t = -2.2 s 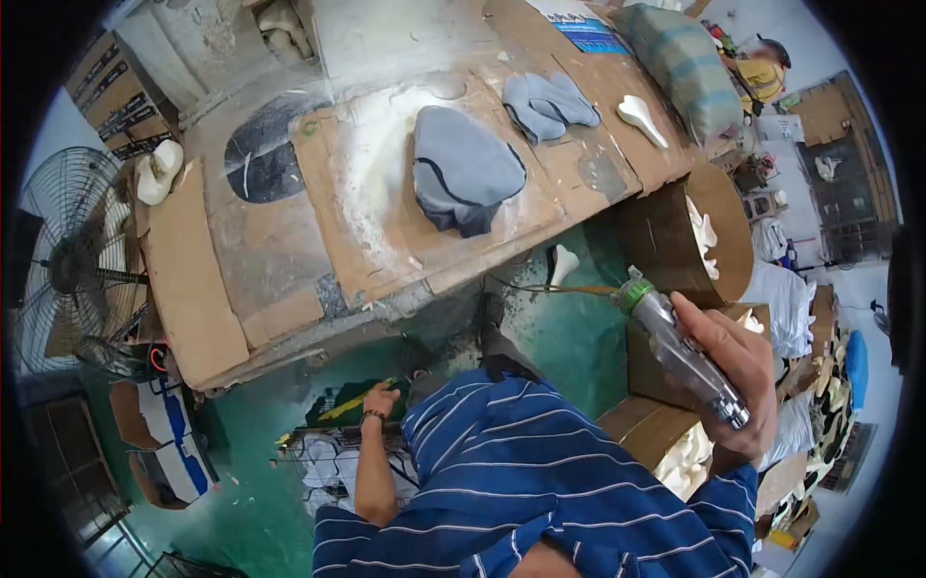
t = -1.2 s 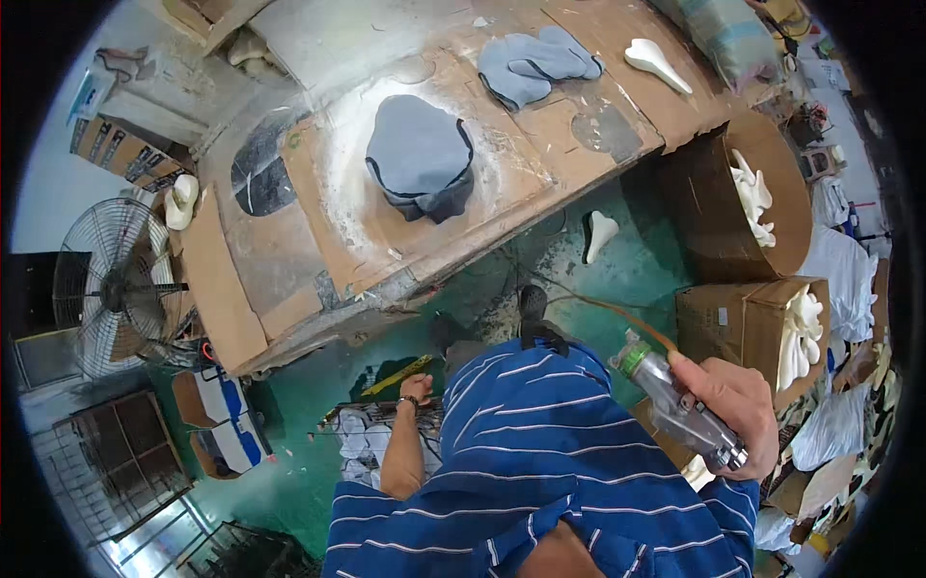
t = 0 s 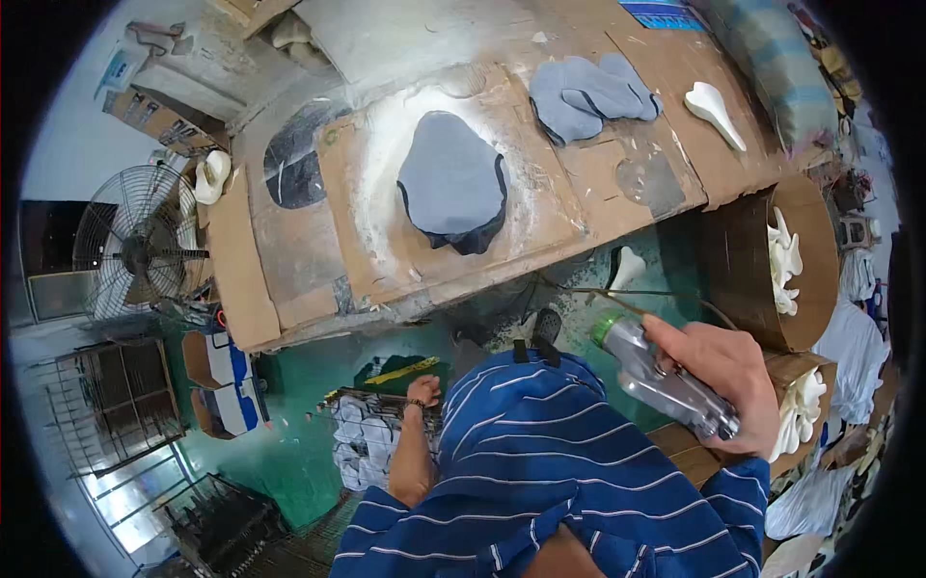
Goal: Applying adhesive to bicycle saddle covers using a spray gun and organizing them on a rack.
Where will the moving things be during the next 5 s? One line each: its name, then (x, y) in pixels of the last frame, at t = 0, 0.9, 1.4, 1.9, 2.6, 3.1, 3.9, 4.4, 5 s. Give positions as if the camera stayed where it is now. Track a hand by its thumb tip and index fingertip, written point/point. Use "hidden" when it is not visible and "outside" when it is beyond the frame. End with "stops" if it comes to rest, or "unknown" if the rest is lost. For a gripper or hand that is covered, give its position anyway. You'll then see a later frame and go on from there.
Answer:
silver spray gun with green collar: (663, 377) (690, 393) (720, 380) (716, 402) (733, 415) (724, 423) (731, 419) (742, 403) (682, 398)
gray saddle cover with black trim: (451, 175) (451, 175) (451, 175) (451, 175) (462, 167) (619, 47) (708, 132) (672, 155) (672, 155)
left hand: (438, 378)/(435, 377) (432, 355)/(430, 352) (381, 262)/(372, 250) (408, 222)/(392, 197) (425, 194)/(418, 185) (595, 36)/(584, 19) (699, 137)/(692, 122) (565, 309)/(560, 296) (426, 391)/(431, 391)
right hand: (679, 417)/(658, 308) (678, 452)/(690, 339) (701, 427)/(719, 328) (713, 423)/(722, 339) (724, 445)/(731, 379) (717, 455)/(737, 392) (721, 452)/(746, 397) (738, 429)/(749, 372) (671, 446)/(687, 341)

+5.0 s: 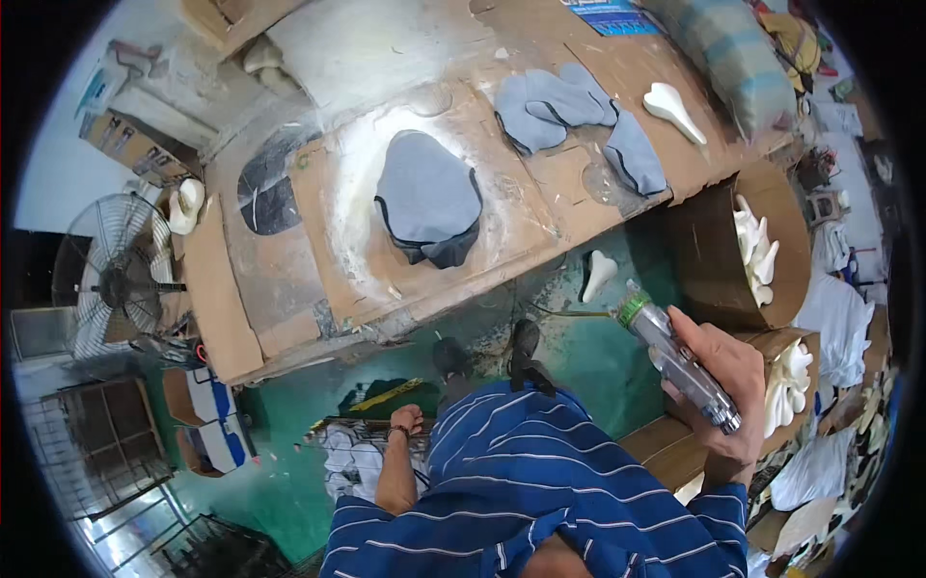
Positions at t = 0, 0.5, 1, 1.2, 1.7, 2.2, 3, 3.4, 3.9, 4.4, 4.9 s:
silver spray gun with green collar: (676, 361) (487, 457) (478, 540) (550, 524) (658, 444) (683, 346) (667, 362) (679, 363) (717, 361) (713, 372) (715, 376)
gray saddle cover with black trim: (427, 188) (427, 188) (427, 188) (427, 188) (427, 188) (427, 188) (427, 188) (427, 188) (427, 188) (440, 179) (595, 97)
left hand: (414, 409)/(419, 409) (406, 384)/(406, 379) (374, 320)/(371, 312) (391, 230)/(380, 213) (397, 228)/(384, 210) (380, 219)/(370, 202) (377, 343)/(373, 339) (375, 283)/(368, 272) (400, 232)/(388, 211) (406, 201)/(397, 194) (564, 101)/(555, 88)
right hand: (673, 410)/(672, 308) (507, 482)/(465, 395) (492, 551)/(468, 501) (556, 538)/(555, 484) (653, 467)/(661, 401) (689, 390)/(681, 300) (659, 400)/(662, 314) (669, 407)/(670, 309) (718, 399)/(716, 317) (711, 398)/(712, 329) (712, 400)/(723, 344)

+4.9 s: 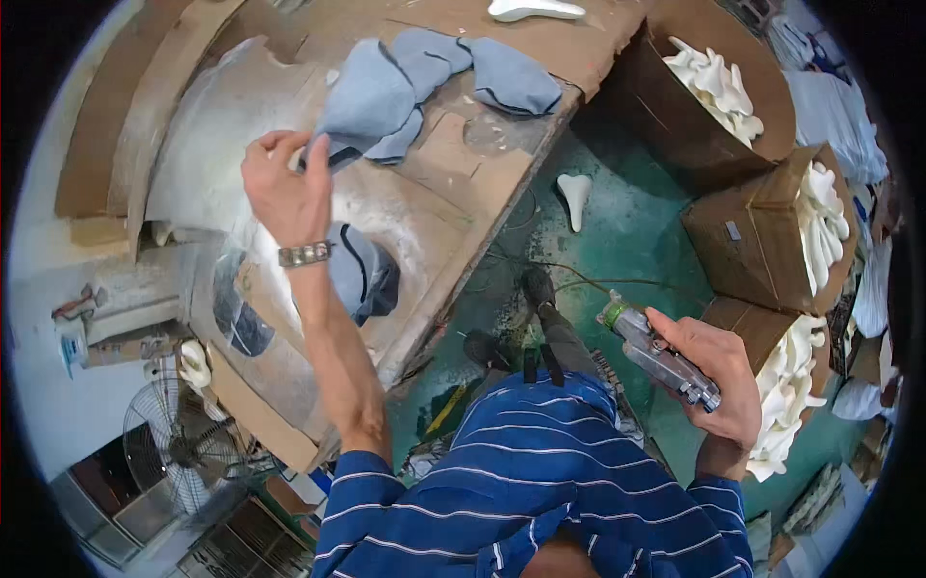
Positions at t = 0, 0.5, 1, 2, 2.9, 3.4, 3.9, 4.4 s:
silver spray gun with green collar: (658, 355) (660, 362) (548, 387) outside (508, 526) (549, 431) (478, 466) (457, 488)
gray saddle cover with black trim: (365, 98) (487, 125) stops
left hand: (325, 143)/(310, 138) (497, 204)/(475, 183) (451, 413)/(452, 417) (383, 380)/(382, 374) (317, 304)/(302, 294) (317, 307)/(303, 296) (325, 358)/(315, 349) (372, 393)/(373, 386)
right hand: (669, 382)/(654, 311) (674, 401)/(650, 319) (571, 418)/(507, 327) outside/(323, 566) (526, 534)/(480, 490) (582, 461)/(517, 386) (514, 491)/(429, 428) (458, 539)/(451, 418)

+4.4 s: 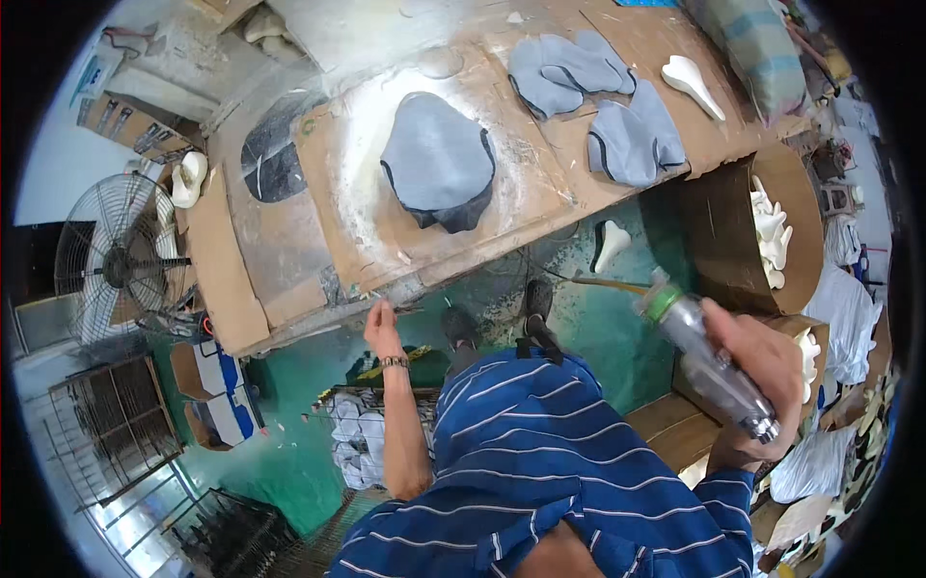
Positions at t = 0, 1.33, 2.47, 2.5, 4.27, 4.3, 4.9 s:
silver spray gun with green collar: (710, 361) (729, 357) (721, 322) (716, 320) (660, 445) (670, 434) (706, 322)
gray saddle cover with black trim: (437, 153) (528, 69) (595, 157) stops
left hand: (382, 302)/(382, 297) (496, 63)/(489, 53) (427, 350)/(424, 344) (425, 354)/(422, 348) (405, 184)/(384, 167) (404, 185)/(383, 168) (391, 182)/(382, 163)
right hand: (705, 413)/(710, 304) (729, 388)/(735, 319) (712, 351)/(720, 267) (706, 352)/(715, 266) (653, 456)/(674, 391) (658, 453)/(678, 387) (702, 363)/(706, 261)

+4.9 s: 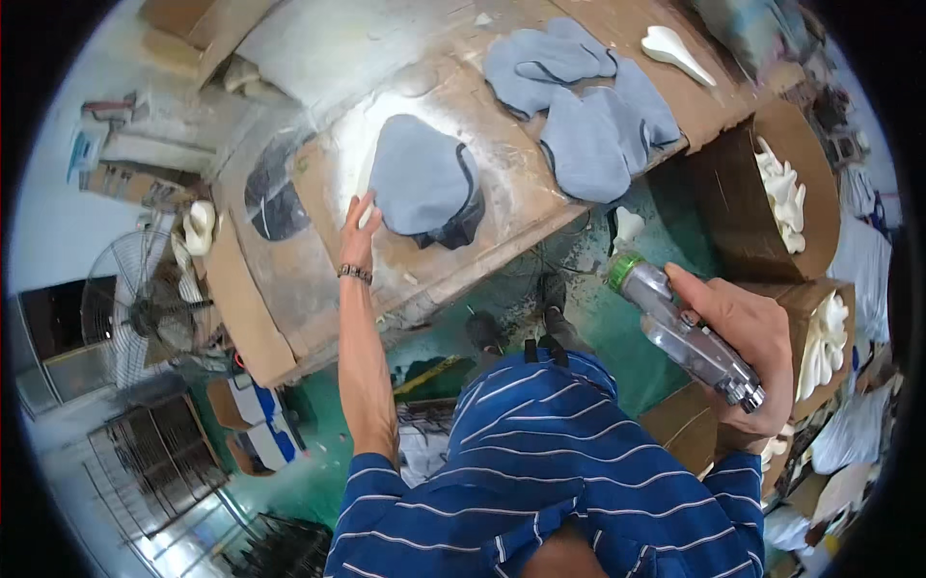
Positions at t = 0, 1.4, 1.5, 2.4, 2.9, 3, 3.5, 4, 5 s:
silver spray gun with green collar: (684, 332) (687, 388) (712, 355) (656, 364) (517, 367) (506, 360) (478, 344) (571, 327) (500, 416)
gray saddle cover with black trim: (421, 175) (421, 175) (421, 175) (424, 162) (314, 85) (266, 101) (273, 219) stops
left hand: (383, 209)/(372, 192) (385, 226)/(370, 207) (399, 219)/(387, 198) (401, 194)/(395, 185) (241, 107)/(235, 104) (210, 126)/(203, 122) (267, 253)/(254, 248) (348, 331)/(330, 324) (420, 380)/(415, 373)
right hand: (683, 376)/(680, 264) (679, 410)/(652, 347) (706, 387)/(710, 290) (660, 398)/(641, 294) (528, 407)/(506, 311) (531, 408)/(488, 311) (501, 381)/(464, 290) (563, 378)/(586, 266) (513, 460)/(481, 348)

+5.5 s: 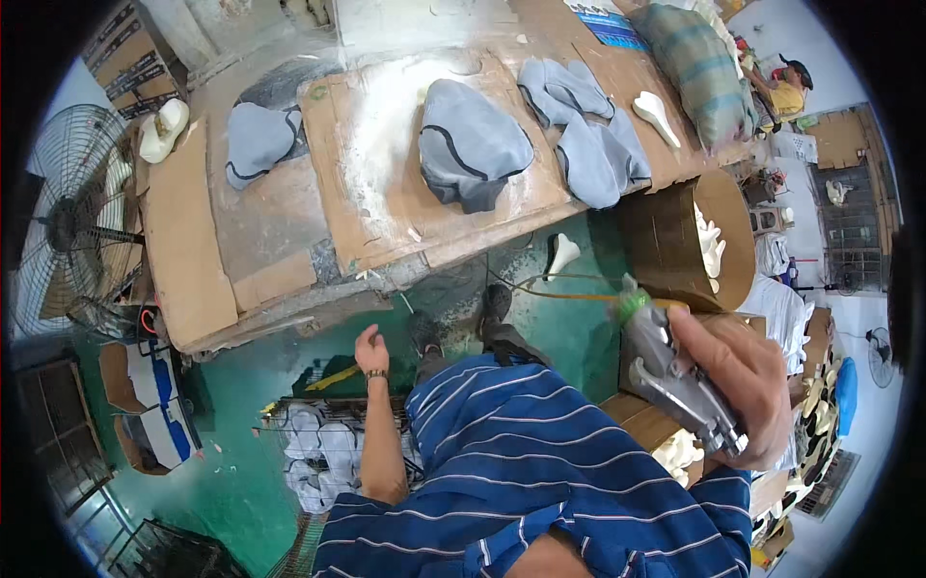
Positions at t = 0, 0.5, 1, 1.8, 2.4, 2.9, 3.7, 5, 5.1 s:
silver spray gun with green collar: (674, 376) (711, 366) (728, 305) (736, 230) (729, 219) (745, 238) (743, 267) (653, 264) (674, 244)
gray saddle cover with black trim: (475, 131) (475, 131) (475, 131) (475, 131) (475, 131) (475, 131) (480, 128) (211, 164) (211, 164)
left hand: (378, 336)/(374, 327) (458, 148)/(448, 129) (430, 162)/(416, 145) (426, 170)/(413, 149) (351, 229)/(349, 221) (375, 248)/(372, 242) (455, 149)/(450, 139) (235, 222)/(217, 203) (267, 246)/(247, 229)
right hand: (668, 397)/(680, 306) (707, 381)/(717, 316) (727, 334)/(726, 273) (734, 253)/(726, 203) (729, 251)/(719, 189) (751, 258)/(737, 209) (752, 289)/(735, 238) (652, 288)/(645, 230) (667, 266)/(667, 210)

